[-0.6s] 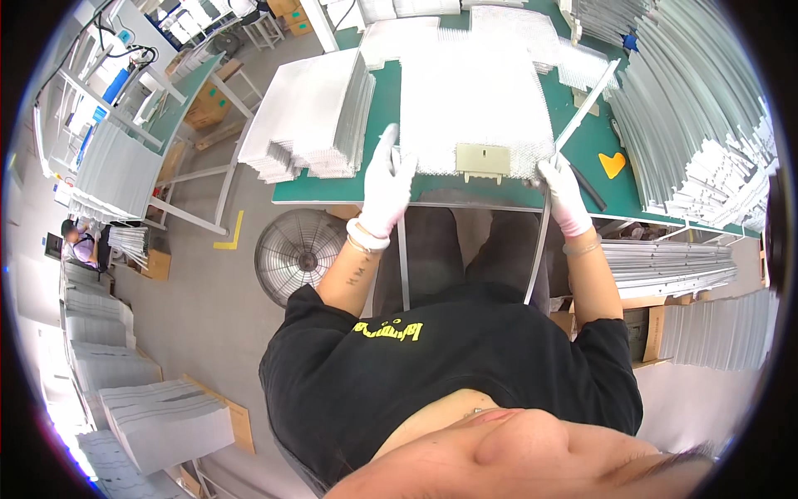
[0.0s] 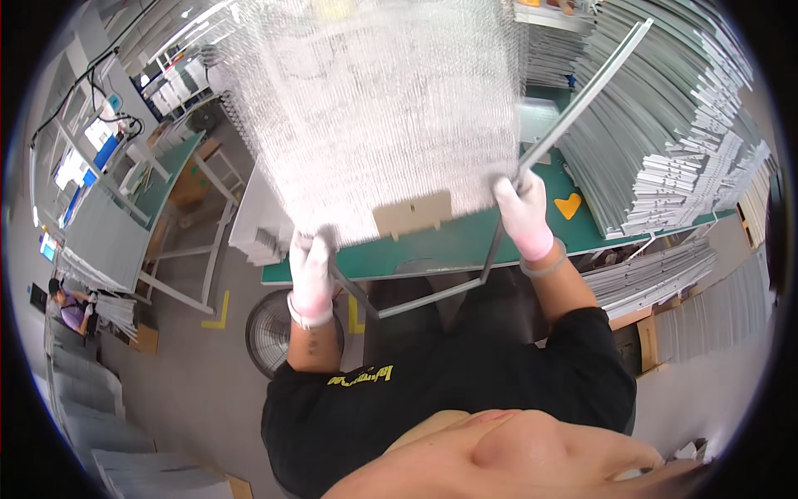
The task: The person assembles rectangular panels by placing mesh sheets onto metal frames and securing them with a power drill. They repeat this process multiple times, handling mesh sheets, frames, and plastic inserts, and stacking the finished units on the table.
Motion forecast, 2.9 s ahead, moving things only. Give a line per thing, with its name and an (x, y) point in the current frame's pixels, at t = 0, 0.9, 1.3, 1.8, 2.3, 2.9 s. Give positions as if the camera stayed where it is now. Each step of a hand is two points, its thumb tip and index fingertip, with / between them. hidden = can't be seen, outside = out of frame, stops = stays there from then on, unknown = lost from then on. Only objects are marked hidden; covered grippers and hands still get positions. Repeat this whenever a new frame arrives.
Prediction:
silver mesh sheet with plastic insert: (380, 112) (422, 128) (428, 137) (431, 193) (440, 206) (453, 301)
bent metal frame: (499, 231) (507, 173) (501, 197) (512, 184) (511, 180) (512, 260)
left hand: (327, 229)/(326, 210) (386, 216)/(382, 200) (364, 160)/(359, 149) (381, 214)/(374, 199) (370, 235)/(378, 229) (392, 280)/(407, 267)
right hand: (493, 181)/(487, 166) (487, 194)/(485, 174) (501, 142)/(507, 152) (491, 196)/(491, 182) (533, 179)/(531, 181) (548, 327)/(554, 311)

